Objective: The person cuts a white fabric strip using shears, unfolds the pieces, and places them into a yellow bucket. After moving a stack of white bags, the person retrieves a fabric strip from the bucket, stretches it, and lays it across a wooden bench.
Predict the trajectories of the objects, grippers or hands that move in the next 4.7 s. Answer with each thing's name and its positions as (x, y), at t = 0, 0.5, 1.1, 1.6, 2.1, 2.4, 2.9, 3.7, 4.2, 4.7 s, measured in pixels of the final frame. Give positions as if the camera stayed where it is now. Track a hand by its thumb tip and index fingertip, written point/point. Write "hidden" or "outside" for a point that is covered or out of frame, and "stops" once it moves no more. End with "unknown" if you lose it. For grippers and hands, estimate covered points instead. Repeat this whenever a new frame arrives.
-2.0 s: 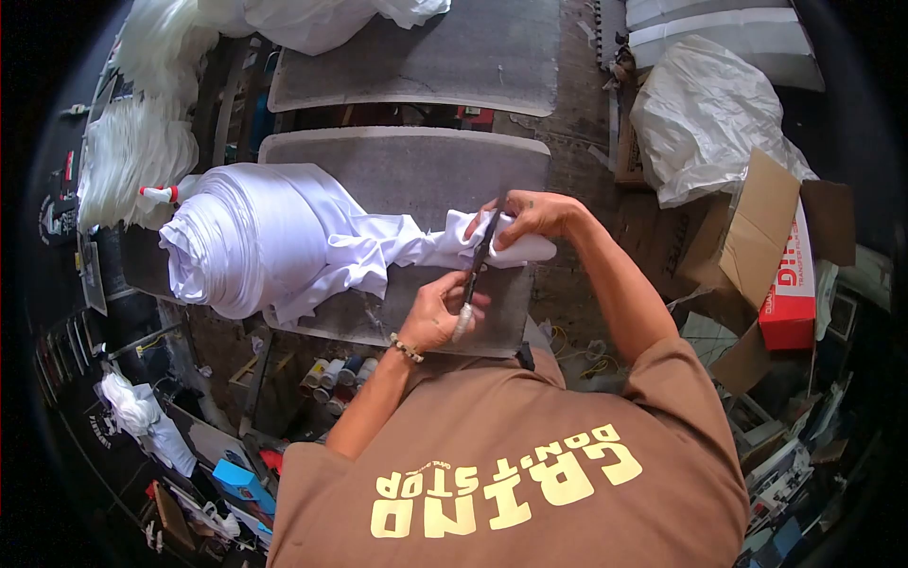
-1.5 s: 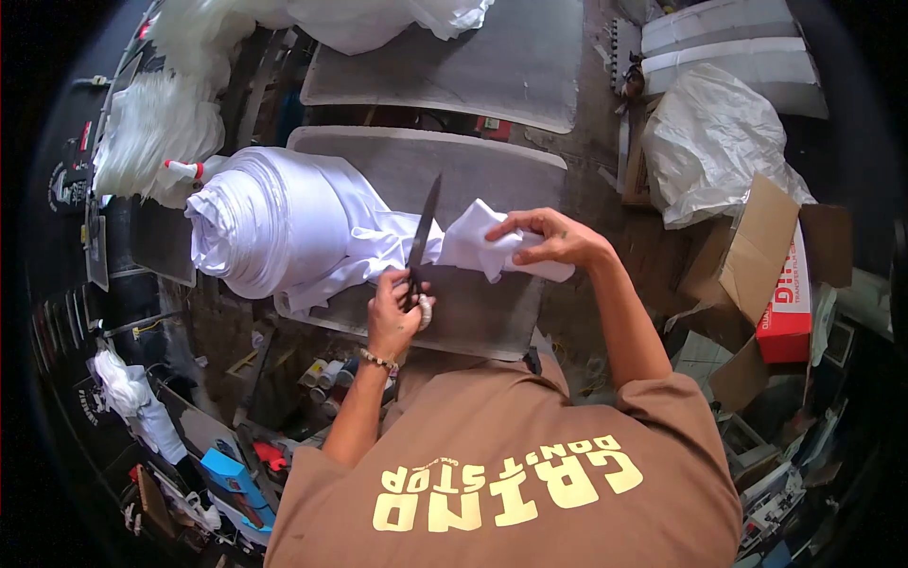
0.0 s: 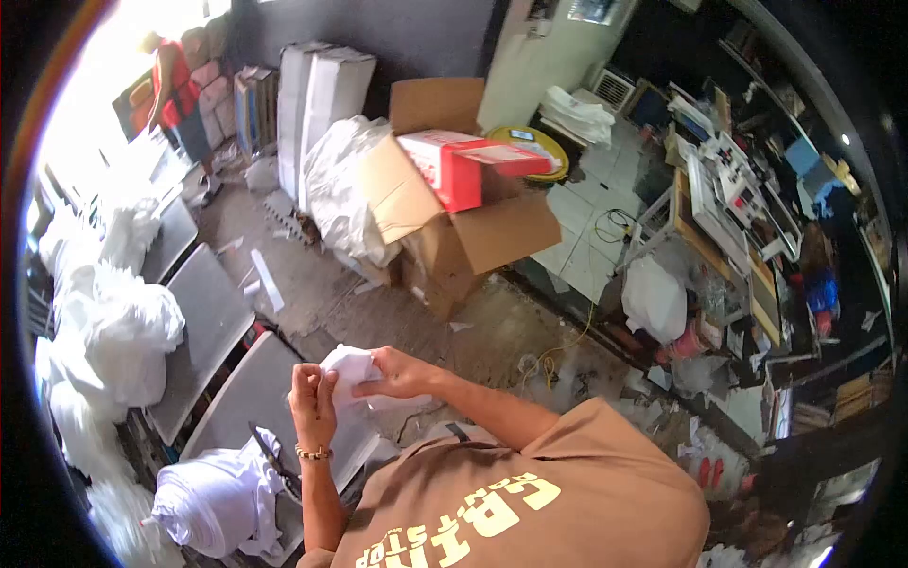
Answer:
white fabric strip: (357, 375) (523, 323) (619, 323) (586, 306) (607, 250) (623, 231) (644, 270) (561, 145) (529, 126) (520, 137)
left hand: (329, 371)/(326, 375) (516, 296)/(509, 304) (643, 332)/(638, 307) (608, 298)/(597, 283) (629, 233)/(622, 227) (648, 208)/(646, 203) (677, 250)/(680, 240) (585, 123)/(583, 117) (545, 99)/(543, 93) (524, 144)/(520, 137)
right hand: (359, 387)/(349, 366) (582, 302)/(582, 297) (666, 313)/(666, 307) (634, 317)/(628, 316) (665, 267)/(666, 265) (671, 283)/(674, 285) (682, 249)/(679, 253) (628, 332)/(626, 331) (624, 331)/(618, 332) (638, 281)/(635, 284)

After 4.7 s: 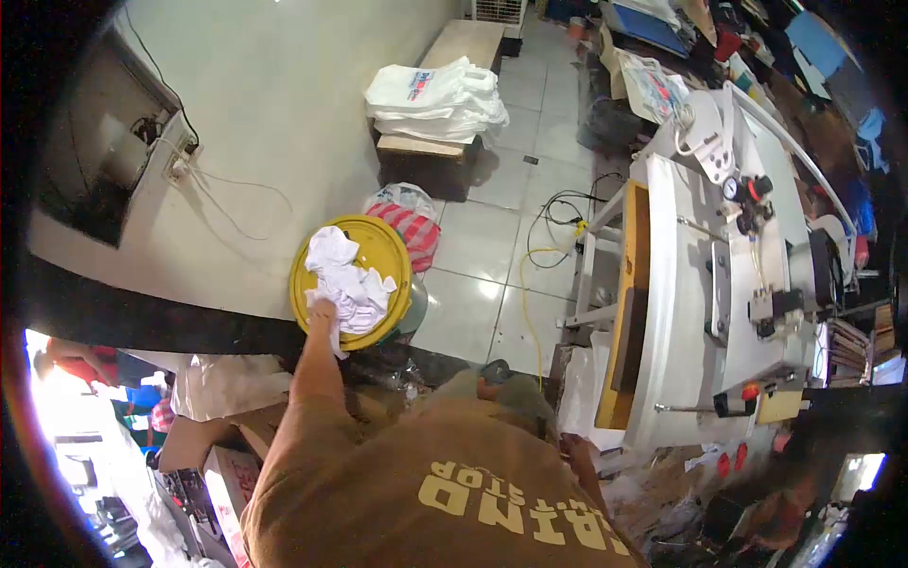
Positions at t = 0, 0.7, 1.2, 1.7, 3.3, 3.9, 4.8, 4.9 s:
left hand: (323, 299)/(313, 290) (382, 309)/(370, 299) (319, 245)/(310, 243) (368, 276)/(370, 275) (520, 43)/(517, 46) (557, 32)/(555, 35) (638, 12)/(639, 12) (639, 15)/(640, 15)
right hand: (560, 440)/(558, 438) (564, 421)/(562, 423) (535, 366)/(533, 370) (541, 344)/(538, 349) (627, 18)/(639, 19) (694, 1)/outside (650, 34)/(665, 42) (650, 34)/(661, 47)

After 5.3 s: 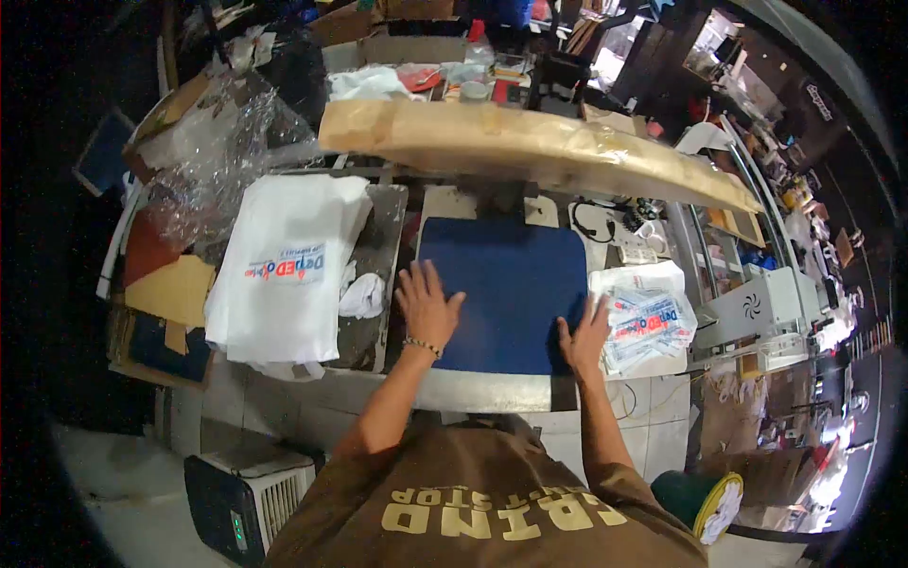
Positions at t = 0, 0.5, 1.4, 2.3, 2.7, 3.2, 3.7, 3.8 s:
blue heat press pad: (502, 295) (523, 303) (523, 303) (503, 297) (518, 296) (518, 296) (508, 297) (508, 299)
left hand: (458, 292)/(427, 265) (418, 149)/(475, 134) (451, 228)/(464, 217) (444, 310)/(411, 287) (505, 305)/(500, 268) (500, 311)/(495, 278) (456, 306)/(416, 279) (458, 307)/(419, 280)
right hand: (563, 316)/(592, 294) (653, 194)/(589, 162) (626, 247)/(610, 235) (572, 307)/(589, 296) (519, 310)/(533, 281) (519, 321)/(535, 285) (563, 309)/(592, 304) (563, 308)/(589, 306)

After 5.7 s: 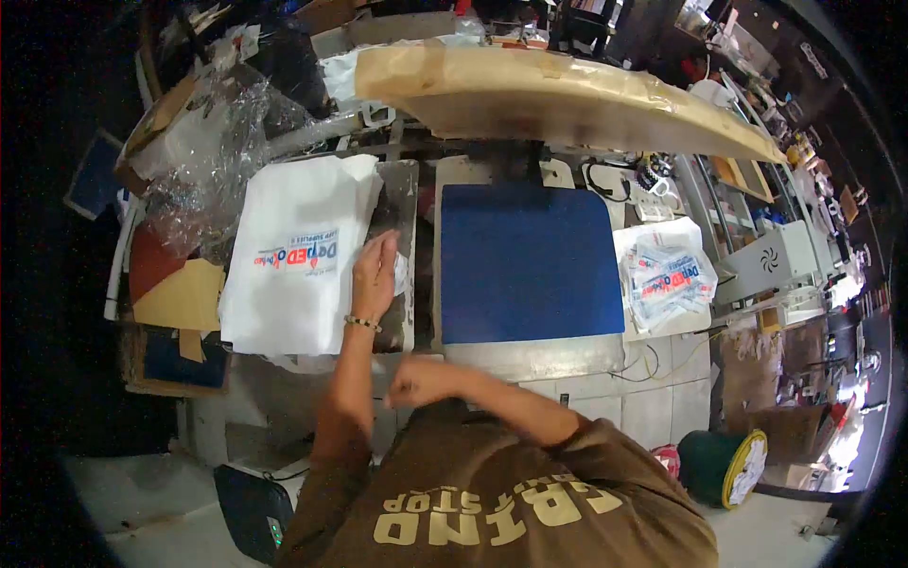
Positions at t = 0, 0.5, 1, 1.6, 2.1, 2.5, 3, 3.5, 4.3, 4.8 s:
crumpled white rag: (399, 274) (399, 274) (497, 262) (582, 333) hidden hidden hidden hidden hidden hidden
left hand: (390, 241)/(389, 230) (444, 257)/(438, 249) (518, 285)/(528, 266) (608, 336)/(616, 330) (359, 250)/(348, 238) (403, 197)/(393, 179) (652, 384)/(654, 381) (652, 451)/(655, 447) (753, 398)/(751, 398) (762, 394)/(759, 392)
right hand: (398, 397)/(399, 393) (538, 284)/(552, 254) (621, 288)/(627, 290) (624, 288)/(600, 290) (636, 397)/(627, 402) (609, 455)/(605, 458) (556, 509)/(552, 509) (636, 516)/(641, 527) (680, 506)/(671, 509) (727, 440)/(720, 441)

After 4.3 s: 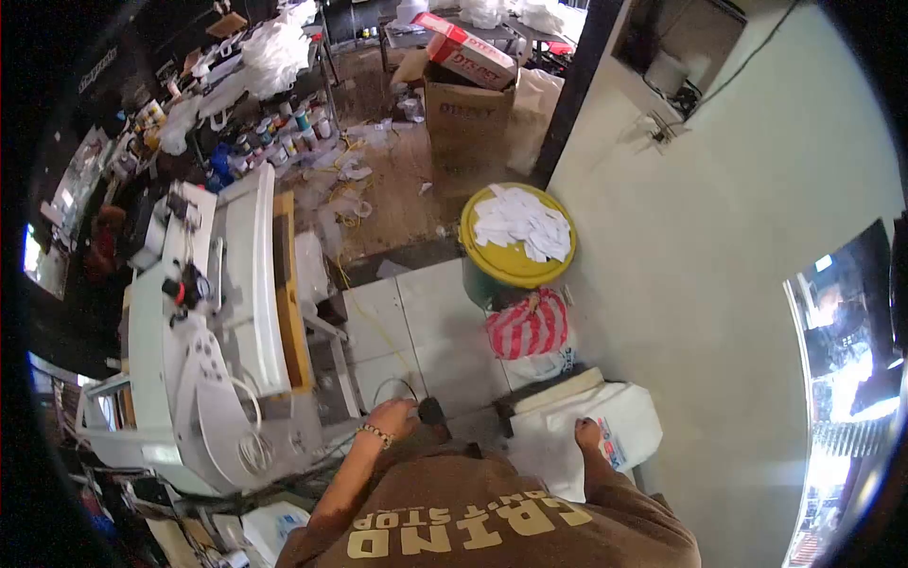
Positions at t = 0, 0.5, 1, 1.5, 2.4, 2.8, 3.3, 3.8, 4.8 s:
left hand: (414, 420)/(414, 406) (404, 298)/(401, 292) (383, 217)/(381, 217) (352, 203)/(351, 206) (409, 224)/(411, 225) (391, 227)/(391, 229) (372, 212)/(372, 215) (337, 173)/(337, 178) (318, 124)/(318, 126)
right hand: (576, 415)/(578, 421) (479, 330)/(481, 334) (469, 208)/(472, 214) (472, 211)/(474, 217) (487, 354)/(477, 363) (484, 358)/(476, 369) (472, 249)/(477, 255) (386, 144)/(392, 148) (359, 73)/(364, 76)

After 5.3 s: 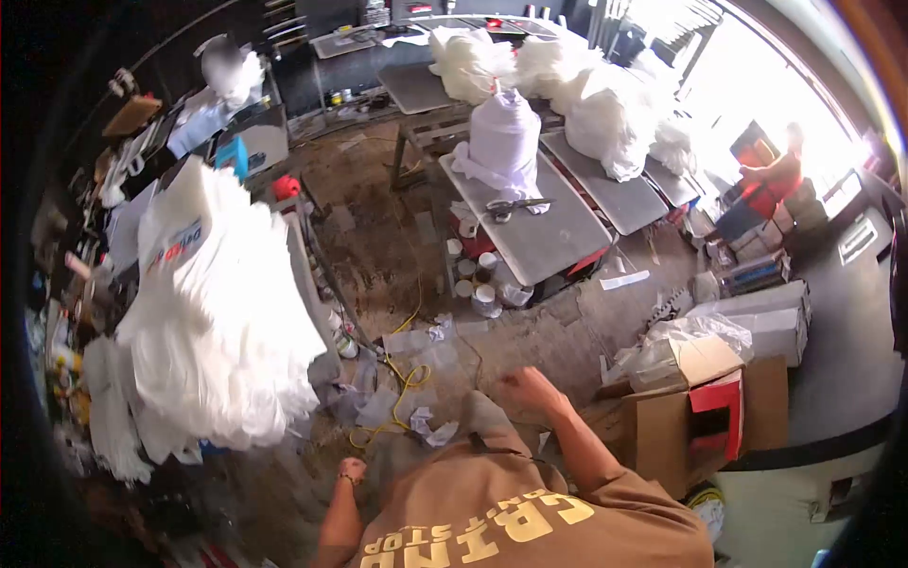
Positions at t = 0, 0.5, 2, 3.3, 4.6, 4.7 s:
stack of white printed bags: (220, 305) (220, 305) (211, 296) (216, 282) stops
left hand: (364, 462)/(366, 462) (368, 453)/(368, 455) (163, 280)/(158, 300) (134, 272)/(147, 271) (152, 264)/(162, 270) (159, 276)/(166, 285)
right hand: (503, 384)/(504, 378) (514, 207)/(510, 196) (234, 227)/(241, 243) (238, 245)/(242, 253) (222, 234)/(243, 235) (227, 234)/(236, 243)

